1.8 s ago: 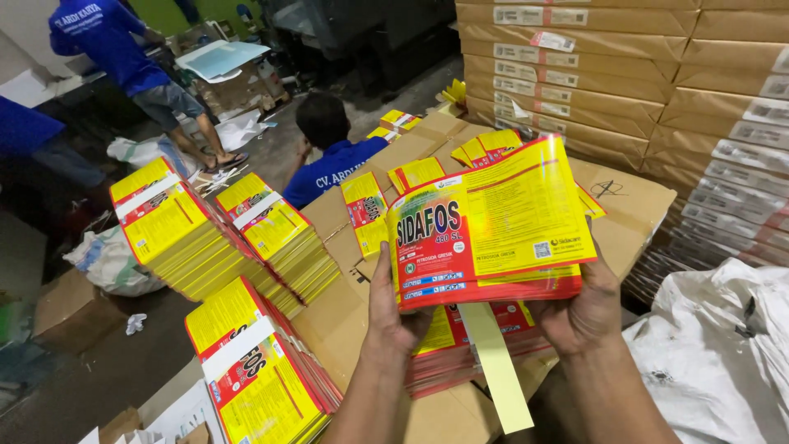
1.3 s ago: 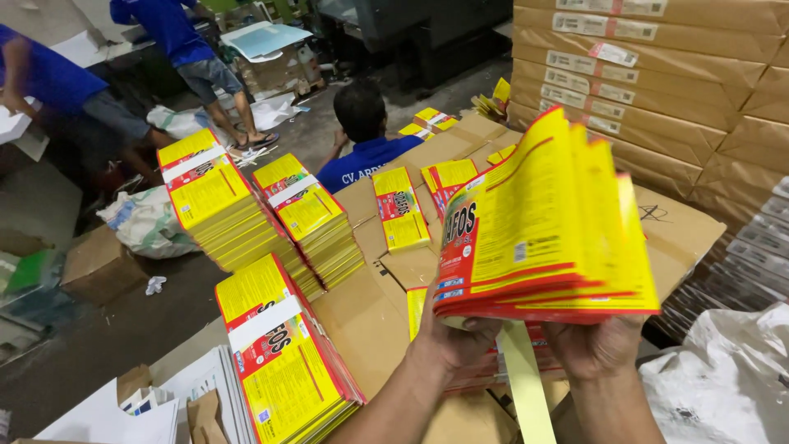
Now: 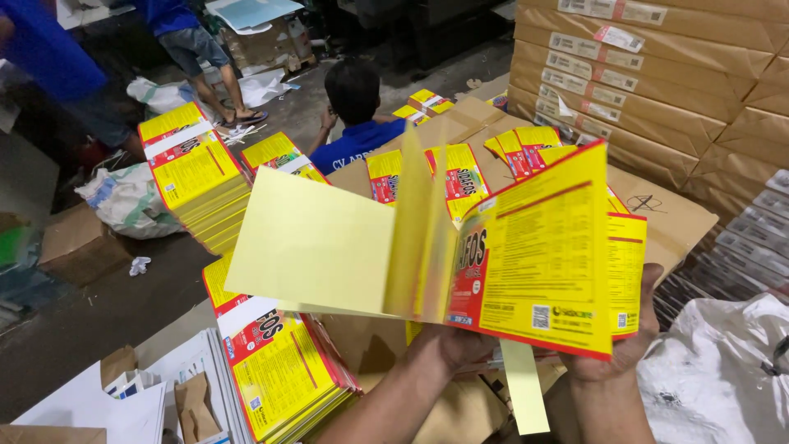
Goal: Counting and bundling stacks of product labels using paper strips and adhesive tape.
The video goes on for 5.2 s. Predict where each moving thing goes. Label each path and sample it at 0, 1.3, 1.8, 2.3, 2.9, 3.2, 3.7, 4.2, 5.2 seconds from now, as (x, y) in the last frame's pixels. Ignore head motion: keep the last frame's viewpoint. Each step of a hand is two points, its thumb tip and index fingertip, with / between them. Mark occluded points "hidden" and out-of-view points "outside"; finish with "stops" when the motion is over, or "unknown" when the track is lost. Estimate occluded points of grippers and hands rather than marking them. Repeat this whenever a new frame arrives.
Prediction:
stack of yellow and red SIDAFOS labels: (481, 259) (479, 272) (480, 262) (493, 275) (488, 259) (498, 252) (475, 245) (481, 263) (494, 262)
left hand: (463, 263)/(499, 260) (465, 280)/(490, 276) (462, 279)/(489, 271) (480, 289)/(509, 282) (471, 276)/(498, 276) (476, 282)/(493, 285) (475, 273)/(491, 281) (473, 276)/(494, 283) (476, 274)/(489, 279)
right hand: (660, 272)/(606, 239) (651, 272)/(600, 247) (650, 264)/(600, 247) (632, 282)/(589, 261) (632, 274)/(585, 250) (626, 283)/(579, 260) (635, 255)/(581, 230) (634, 255)/(582, 229) (620, 267)/(575, 240)

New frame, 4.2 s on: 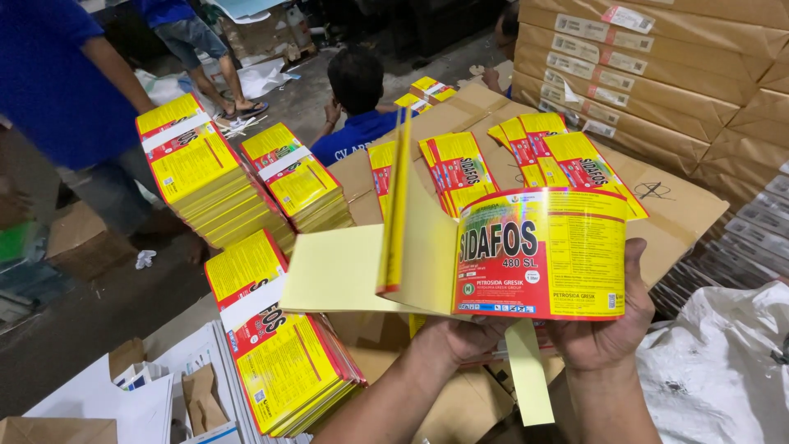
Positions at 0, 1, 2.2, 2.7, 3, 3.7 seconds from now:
stack of yellow and red SIDAFOS labels: (487, 253) (501, 251) (543, 234) (545, 233) (549, 255) (539, 284)
left hand: (478, 266)/(500, 272) (481, 263)/(495, 269) (446, 246)/(461, 250) (436, 234)/(457, 238) (409, 223)/(435, 225) (388, 286)/(383, 258)
right hand: (646, 245)/(593, 218) (631, 257)/(585, 229) outside/(722, 223) (757, 242)/(675, 220) (710, 255)/(644, 234) (630, 315)/(627, 276)

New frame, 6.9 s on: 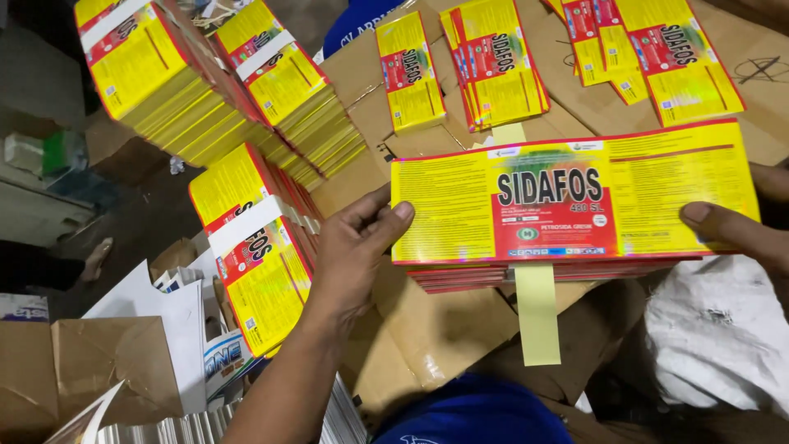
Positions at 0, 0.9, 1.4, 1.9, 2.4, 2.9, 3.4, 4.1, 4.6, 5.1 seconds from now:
stack of yellow and red SIDAFOS labels: (567, 197) (544, 207) (541, 207) (536, 210) (536, 207) (535, 210) (538, 213) stops
pale yellow adhesive paper strip: (538, 314) (538, 314) (538, 314) (538, 314) (538, 314) (538, 314) (538, 314) (538, 314) (530, 310) (543, 284)
left hand: (408, 208)/(405, 183) (407, 224)/(397, 199) (405, 222)/(389, 199) (376, 237)/(383, 222) (420, 281)/(387, 233) (412, 271)/(394, 239) (419, 270)/(398, 236) (421, 278)/(397, 240) (486, 345)/(496, 339) (506, 332)/(505, 321)

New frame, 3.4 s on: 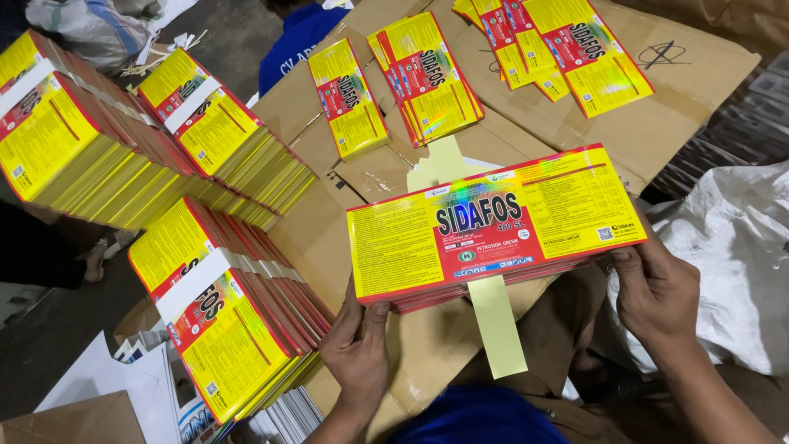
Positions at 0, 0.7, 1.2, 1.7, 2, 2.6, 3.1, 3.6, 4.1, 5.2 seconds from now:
pale yellow adhesive paper strip: (498, 327) (498, 327) (495, 325) (496, 301) (494, 300) (496, 299) (494, 301) (496, 304) (495, 305) (485, 301)
left hand: (384, 300)/(358, 269) (389, 308)/(359, 272) (461, 367)/(467, 362) (474, 353)/(470, 343) (466, 337)/(464, 328) (469, 353)/(469, 343) (463, 350)/(463, 345) (470, 353)/(471, 349) (477, 352)/(476, 344) (477, 343)/(477, 335)
right hand: (615, 243)/(628, 204) (632, 273)/(672, 235) (529, 349)/(508, 332) (506, 356)/(495, 335) (492, 343)/(488, 329) (493, 352)/(493, 338) (490, 360)/(492, 348) (491, 361)/(497, 352) (495, 352)/(498, 345) (498, 345)/(497, 331)

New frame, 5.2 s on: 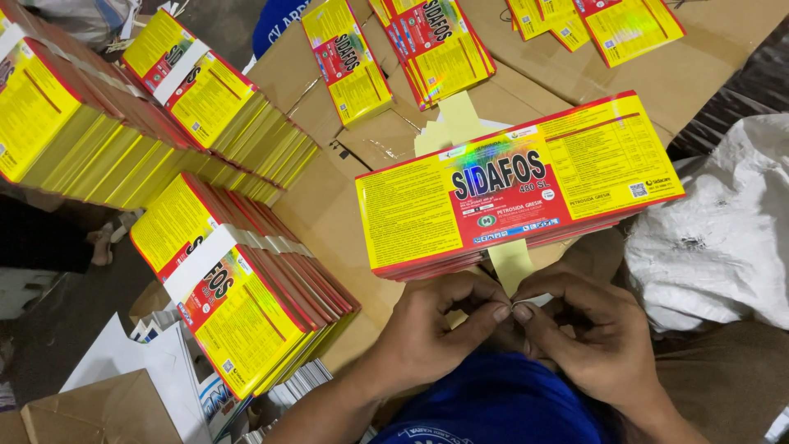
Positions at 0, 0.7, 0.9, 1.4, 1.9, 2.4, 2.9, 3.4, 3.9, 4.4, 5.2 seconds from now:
pale yellow adhesive paper strip: (512, 269) (511, 269) (511, 268) (512, 268) (520, 277) (529, 294) (531, 290) (526, 286) (525, 291) (524, 291) (526, 285)
left hand: (504, 313)/(503, 304) (504, 311)/(503, 303) (504, 310)/(502, 302) (502, 313)/(500, 305) (511, 324)/(514, 322) (499, 298)/(496, 276) (496, 275)/(491, 267) (506, 312)/(503, 288) (501, 318)/(516, 298) (502, 317)/(512, 298) (431, 88)/(429, 111)
right hand: (524, 313)/(521, 299) (523, 313)/(521, 301) (524, 312)/(520, 299) (525, 314)/(521, 301) (545, 343)/(536, 327) (550, 365)/(557, 348) (563, 306)/(541, 286) (560, 303)/(534, 290) (553, 300)/(535, 293) (552, 318)/(536, 290) (556, 288)/(572, 263)

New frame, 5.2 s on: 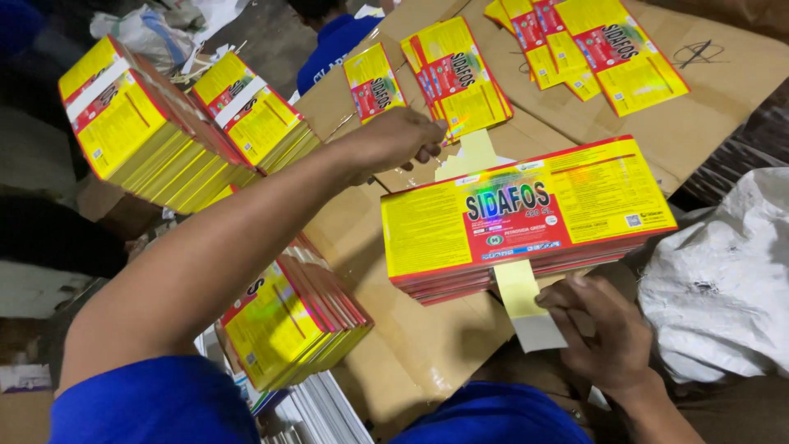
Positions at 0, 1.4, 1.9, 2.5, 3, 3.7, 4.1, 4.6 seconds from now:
pale yellow adhesive paper strip: (525, 302) (508, 297) (505, 293) (508, 297) (512, 301) (516, 303) (510, 303) (507, 306)
left hand: (445, 127)/(443, 146) (479, 234)/(478, 197) (480, 263)/(479, 198) (481, 263)/(482, 211) (482, 174)/(476, 153) (480, 185)/(477, 178) (478, 199)/(473, 179) (454, 289)/(468, 173)
right hand: (553, 306)/(566, 281) (533, 245)/(519, 210) (525, 239)/(503, 213) (523, 258)/(501, 218) (517, 262)/(504, 232) (522, 264)/(497, 223) (544, 273)/(495, 231) (529, 272)/(498, 236)

